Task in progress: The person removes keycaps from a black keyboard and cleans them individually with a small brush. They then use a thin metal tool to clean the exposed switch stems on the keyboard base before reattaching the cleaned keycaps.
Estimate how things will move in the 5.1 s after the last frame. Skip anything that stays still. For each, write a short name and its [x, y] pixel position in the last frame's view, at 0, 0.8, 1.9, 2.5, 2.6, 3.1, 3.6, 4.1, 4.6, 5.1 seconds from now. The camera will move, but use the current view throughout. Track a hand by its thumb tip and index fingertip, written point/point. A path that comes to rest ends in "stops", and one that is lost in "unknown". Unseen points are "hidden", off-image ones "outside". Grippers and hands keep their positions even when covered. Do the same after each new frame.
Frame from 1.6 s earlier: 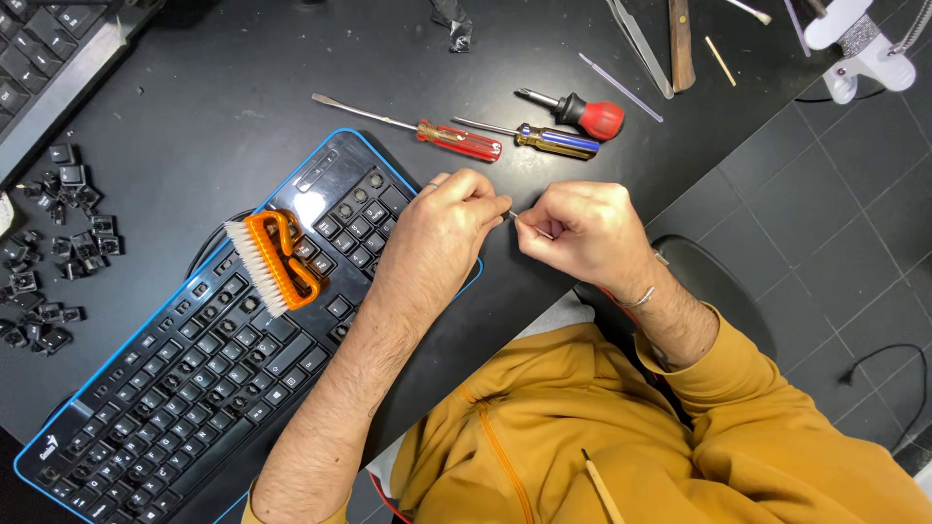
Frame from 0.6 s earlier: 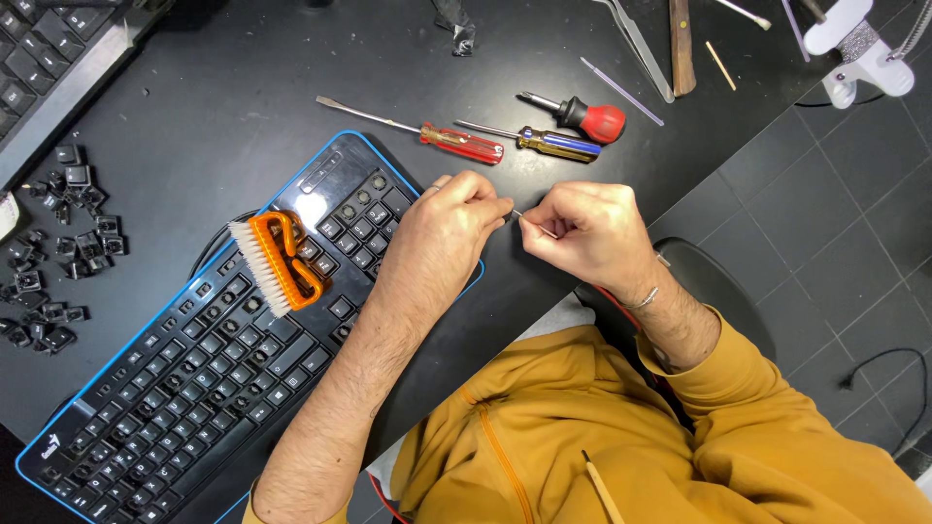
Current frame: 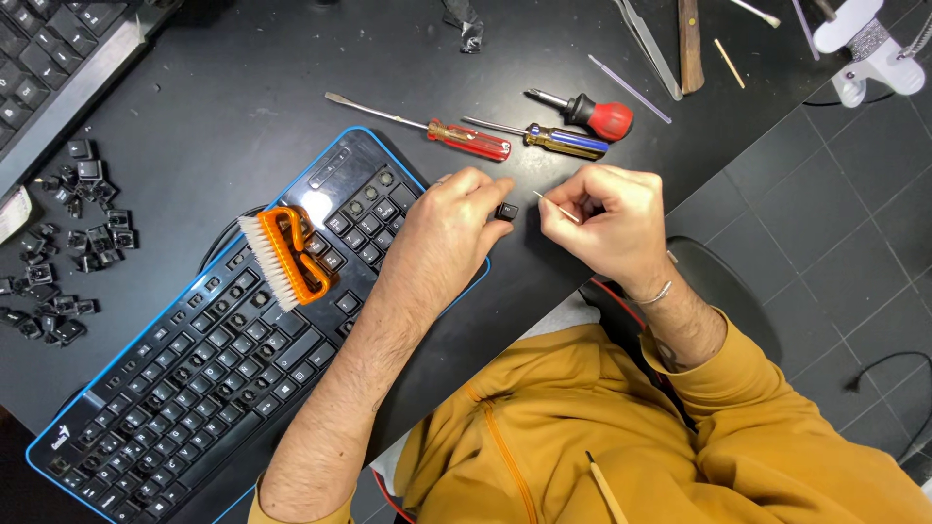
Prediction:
short thin metal pick: [558, 207] [556, 214] [556, 214] [545, 222] [546, 221] [536, 214] stops
left hand: [501, 226]/[511, 186] [505, 209]/[511, 210] [512, 206]/[522, 195] [493, 203]/[505, 200] [495, 203]/[503, 197] [502, 199]/[502, 204] stops
right hand: [544, 197]/[553, 205] [540, 206]/[551, 213] [539, 204]/[548, 209] [534, 215]/[541, 221] [535, 215]/[541, 219] [524, 206]/[530, 209] [520, 213]/[527, 219] stops

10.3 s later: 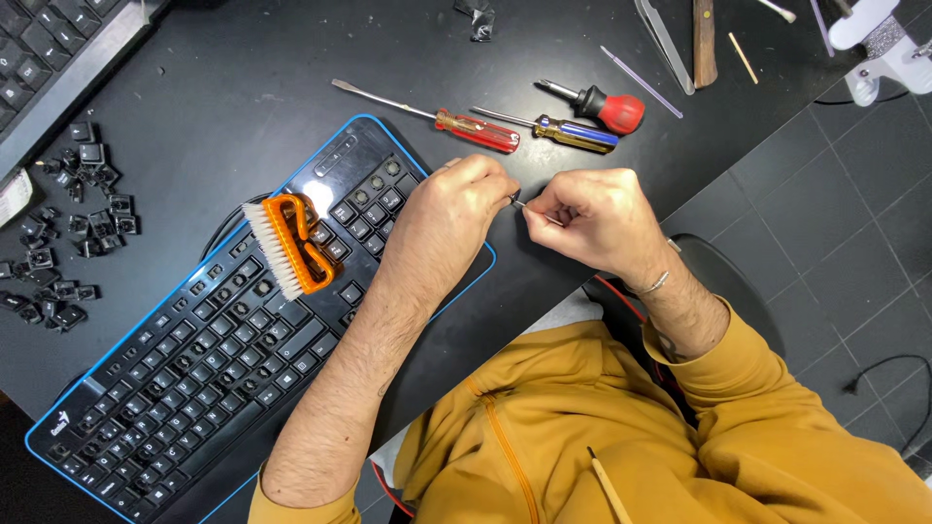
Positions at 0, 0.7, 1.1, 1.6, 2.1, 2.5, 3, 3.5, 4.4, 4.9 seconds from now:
orange brush with white bristles: [290, 245] [290, 245] [290, 245] [290, 245] [290, 245] [290, 245] [274, 252] [150, 283] [78, 253] [99, 286]
small black keycap: [515, 196] [516, 196] [514, 199] [510, 193] [514, 195] [511, 209] [19, 307] [92, 291] [33, 317] [64, 320]
short thin metal pick: [539, 213] [544, 201] [542, 213] [547, 202] [534, 200] [523, 198] [509, 196] stops
left hand: [510, 198]/[511, 198] [508, 202]/[507, 201] [509, 201]/[510, 196] [507, 199]/[511, 186] [516, 205]/[522, 179] [506, 216]/[517, 187] [15, 314]/outside [108, 296]/[77, 283] [53, 325]/[23, 325] [87, 320]/[59, 315]
right hand: [527, 210]/[538, 215] [534, 193]/[540, 198] [531, 205]/[538, 211] [534, 192]/[541, 196] [531, 179]/[528, 180] [537, 171]/[536, 148] [299, 313]/[250, 261] [149, 361]/[122, 315] [43, 315]/[50, 286] [65, 351]/[73, 317]

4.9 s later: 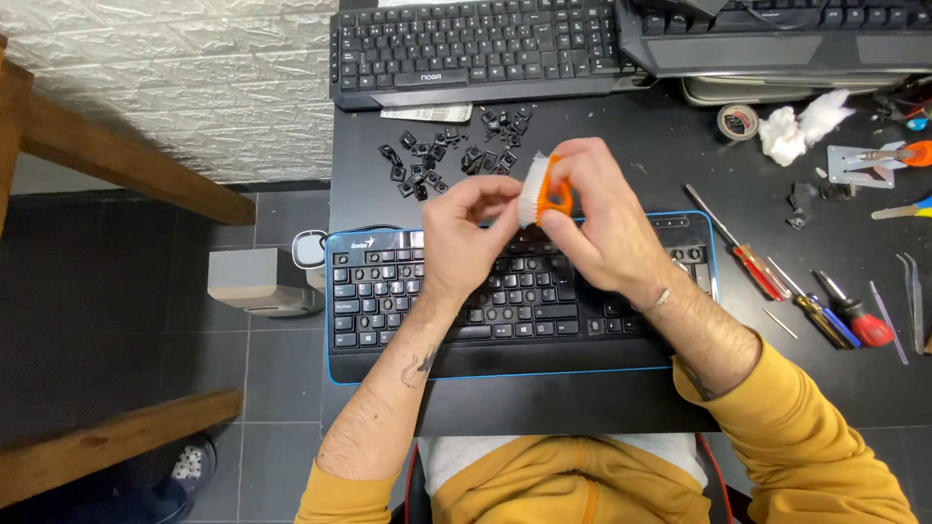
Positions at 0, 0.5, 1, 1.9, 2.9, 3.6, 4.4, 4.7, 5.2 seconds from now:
orange brush with white bristles: [545, 191] [602, 218] [578, 215] [582, 212] [610, 193] [569, 249] [584, 231] [556, 267] [575, 254]
small black keycap: [528, 193] [542, 207] [551, 215] hidden [559, 216] [556, 216] [552, 215] [529, 198] [545, 210]
left hand: [524, 202]/[519, 189] [537, 211]/[541, 194] [554, 223]/[550, 205] [558, 226]/[560, 213] [553, 224]/[557, 211] [550, 224]/[554, 212] [544, 221]/[548, 211] [523, 205]/[522, 192] [539, 219]/[539, 207]
right hand: [538, 209]/[554, 196] [590, 253]/[610, 224] [564, 252]/[582, 215] [569, 242]/[585, 210] [591, 228]/[643, 153] [566, 276]/[586, 206] [574, 264]/[612, 199] [562, 292]/[560, 234] [563, 275]/[570, 214]

